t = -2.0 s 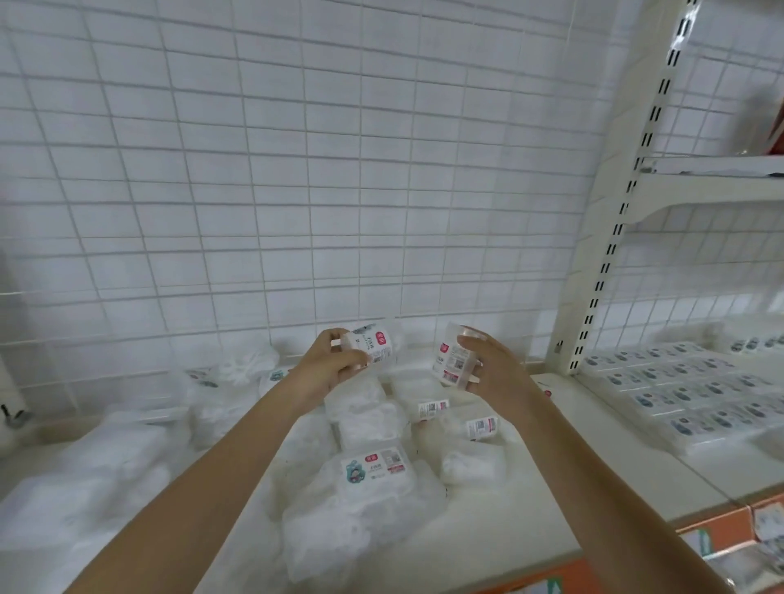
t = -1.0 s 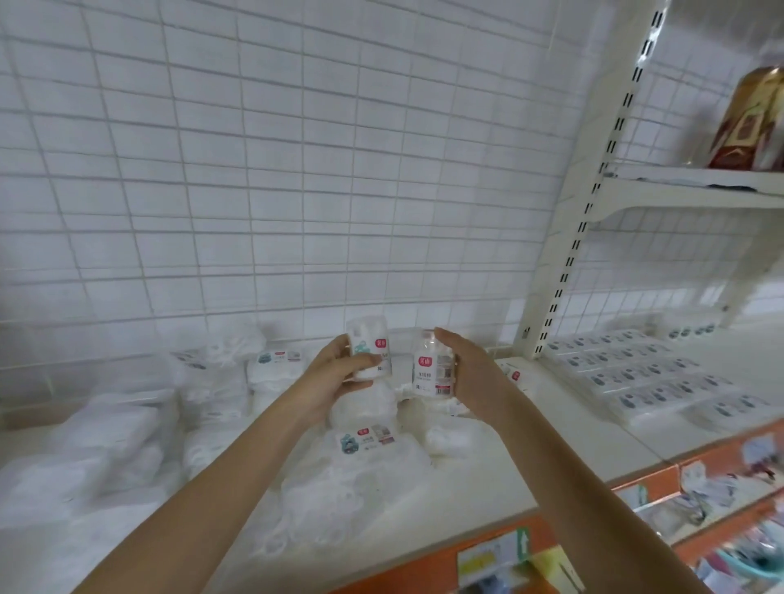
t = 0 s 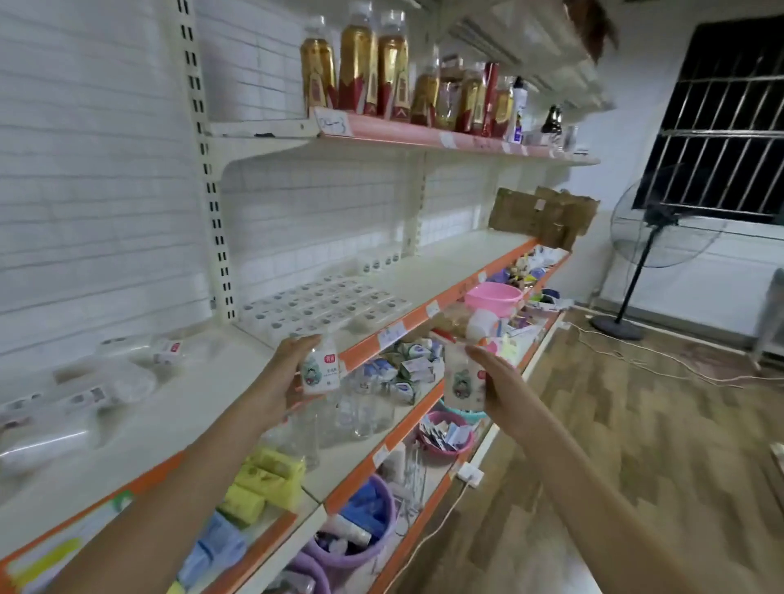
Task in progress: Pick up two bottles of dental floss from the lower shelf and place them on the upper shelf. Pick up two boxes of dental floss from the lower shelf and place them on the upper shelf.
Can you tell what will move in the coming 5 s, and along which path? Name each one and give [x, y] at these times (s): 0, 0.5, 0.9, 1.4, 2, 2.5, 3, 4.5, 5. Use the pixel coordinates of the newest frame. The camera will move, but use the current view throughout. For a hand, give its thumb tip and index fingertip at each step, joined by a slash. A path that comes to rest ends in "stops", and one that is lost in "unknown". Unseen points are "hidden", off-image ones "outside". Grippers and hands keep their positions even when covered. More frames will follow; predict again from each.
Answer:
small clear dental floss bottle: [320, 367] [456, 346] [477, 293] [427, 267] [402, 258] [400, 260] [399, 258] hidden hidden
small clear dental floss bottle: [464, 377] [584, 370] [563, 305] [482, 265] [416, 253] [412, 254] [412, 252] hidden hidden
left hand: [321, 337]/[319, 343] [457, 327]/[451, 330] [481, 277]/[473, 282] [432, 253]/[420, 253] [403, 254]/[393, 248] [402, 257]/[389, 251] [402, 254]/[388, 250] [549, 512]/[535, 521] outside
right hand: [464, 352]/[449, 354] [582, 349]/[574, 350] [563, 292]/[559, 291] [481, 254]/[477, 251] [417, 247]/[410, 243] [413, 252]/[408, 245] [411, 250]/[409, 243] [480, 403]/[455, 397] [353, 466]/[317, 464]

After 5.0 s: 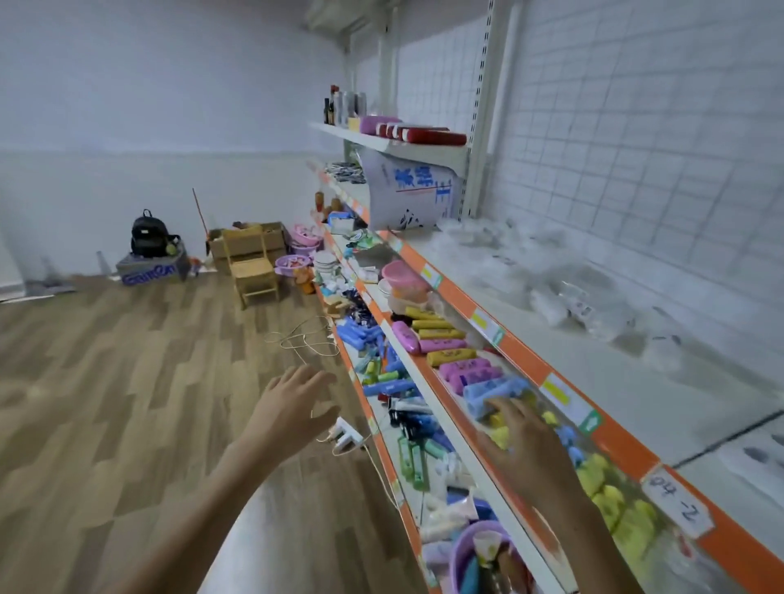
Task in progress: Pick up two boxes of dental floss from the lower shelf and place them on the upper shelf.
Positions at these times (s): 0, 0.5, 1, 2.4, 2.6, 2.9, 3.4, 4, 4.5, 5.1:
flat clear dental floss box: hidden hidden hidden [500, 246] [500, 247] [498, 241] [494, 226] [511, 298] [565, 441] outside
flat clear dental floss box: hidden hidden hidden [535, 255] [532, 252] [531, 256] [522, 249] [519, 344] outside outside
left hand: [335, 413]/[333, 385] [370, 325]/[371, 307] [429, 232]/[435, 228] [505, 227]/[498, 234] [500, 226]/[493, 240] [489, 227]/[495, 232] [477, 223]/[497, 214] [481, 299]/[514, 277] [515, 415]/[575, 415] outside
right hand: [477, 427]/[481, 395] [464, 326]/[469, 308] [508, 258]/[518, 243] [540, 246]/[542, 247] [540, 242]/[545, 236] [535, 249]/[540, 244] [506, 249]/[534, 243] [492, 362]/[531, 333] outside outside

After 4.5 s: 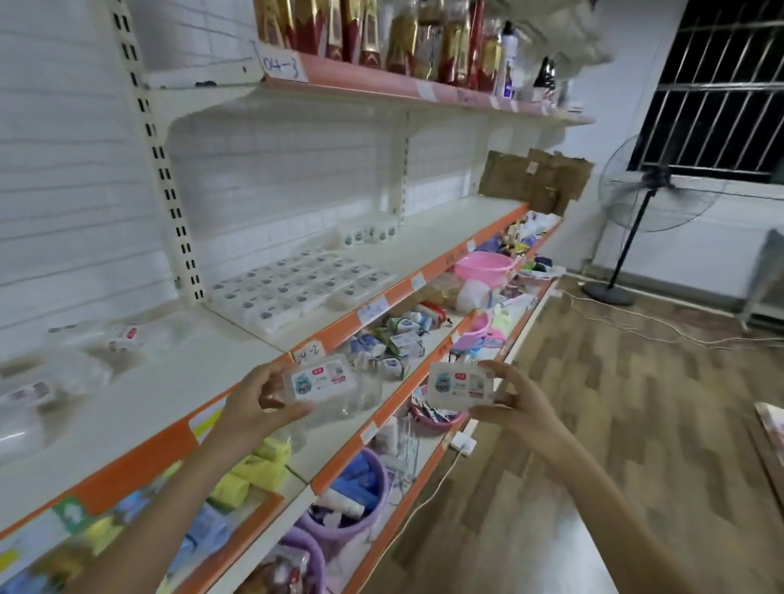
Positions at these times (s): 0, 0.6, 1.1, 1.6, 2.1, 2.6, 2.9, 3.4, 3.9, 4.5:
flat clear dental floss box: [320, 381] [332, 283] [297, 295] [293, 330] [293, 327] stops
flat clear dental floss box: [461, 386] [421, 275] [330, 292] [326, 309] stops
left hand: [314, 411]/[297, 370] [329, 292]/[320, 270] [306, 300]/[281, 277] [296, 346]/[283, 317] [297, 342]/[281, 318] [295, 323]/[270, 314] [348, 343]/[323, 343] [436, 480]/[396, 506] outside unknown
right hand: [474, 421]/[478, 373] [430, 292]/[432, 268] [349, 293]/[333, 271] [344, 304]/[328, 294] [345, 304]/[333, 303] [358, 291]/[338, 276] [411, 295]/[392, 284] [449, 373]/[420, 361] [343, 571]/[277, 542] outside

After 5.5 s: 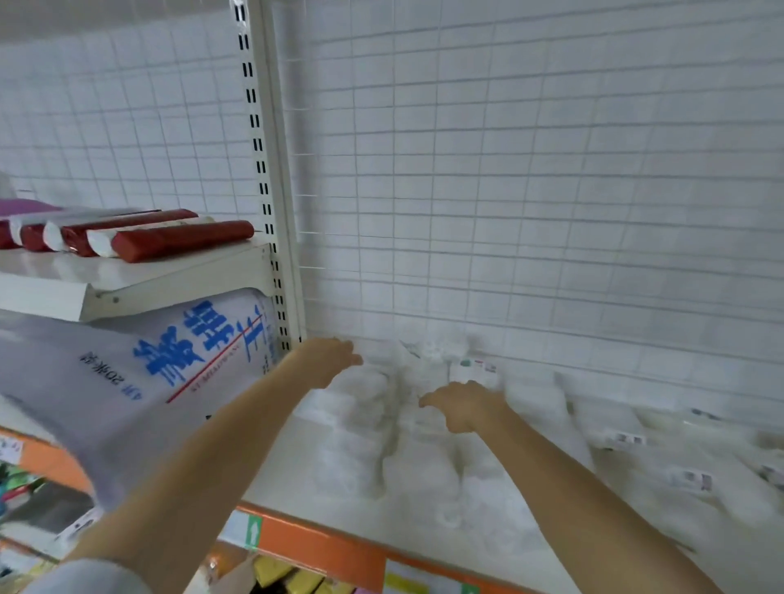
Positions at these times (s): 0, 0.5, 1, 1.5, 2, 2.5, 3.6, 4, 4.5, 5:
flat clear dental floss box: [358, 382] [358, 382] [355, 379] [353, 382] [355, 382] [439, 422] hidden hidden outside outside
flat clear dental floss box: hidden [418, 415] [420, 406] [429, 414] [440, 400] [619, 490] hidden hidden hidden outside
left hand: [328, 364]/[365, 351] [342, 391]/[369, 364] [346, 369]/[344, 376] [340, 404]/[346, 371] [340, 402]/[341, 366] [413, 449]/[422, 394] unknown
right hand: [455, 408]/[417, 396] [438, 441]/[418, 400] [422, 410]/[428, 401] [430, 410]/[432, 391] [453, 418]/[450, 369] [634, 545]/[653, 460] unknown

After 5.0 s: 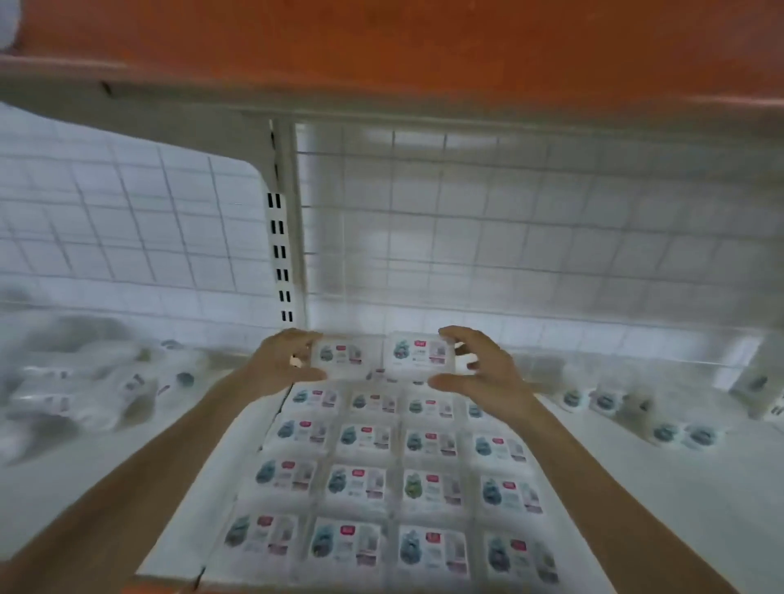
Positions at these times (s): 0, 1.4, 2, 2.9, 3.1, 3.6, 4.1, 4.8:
flat clear dental floss box: [344, 354] [326, 361] [322, 363] [322, 363] hidden hidden hidden hidden
flat clear dental floss box: [420, 353] [379, 366] [377, 368] [377, 368] hidden hidden hidden hidden
left hand: [325, 377]/[321, 338] [319, 373]/[313, 350] [288, 585]/[279, 533] unknown
right hand: [426, 379]/[436, 331] [377, 384]/[399, 348] outside/[458, 545] unknown

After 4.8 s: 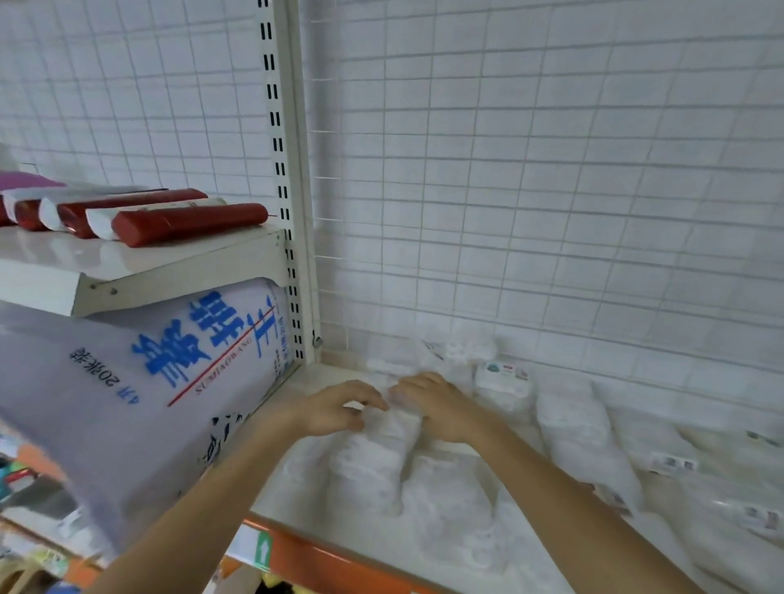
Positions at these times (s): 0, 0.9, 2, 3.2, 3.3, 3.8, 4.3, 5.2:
flat clear dental floss box: [382, 423] [402, 421] [379, 395] [381, 398] [380, 398] [384, 401] [385, 382] outside
flat clear dental floss box: hidden [448, 426] [428, 423] [442, 412] [442, 407] [448, 402] [470, 392] hidden
left hand: [360, 429]/[390, 408] [389, 433]/[400, 400] [363, 421]/[364, 374] [361, 424]/[364, 376] [363, 424]/[364, 376] [366, 423]/[368, 380] [368, 406]/[373, 362] outside
right hand: [424, 411]/[389, 387] [453, 440]/[451, 418] [411, 439]/[407, 405] [448, 403]/[437, 390] [451, 395]/[441, 383] [454, 429]/[448, 382] [479, 420]/[481, 369] unknown

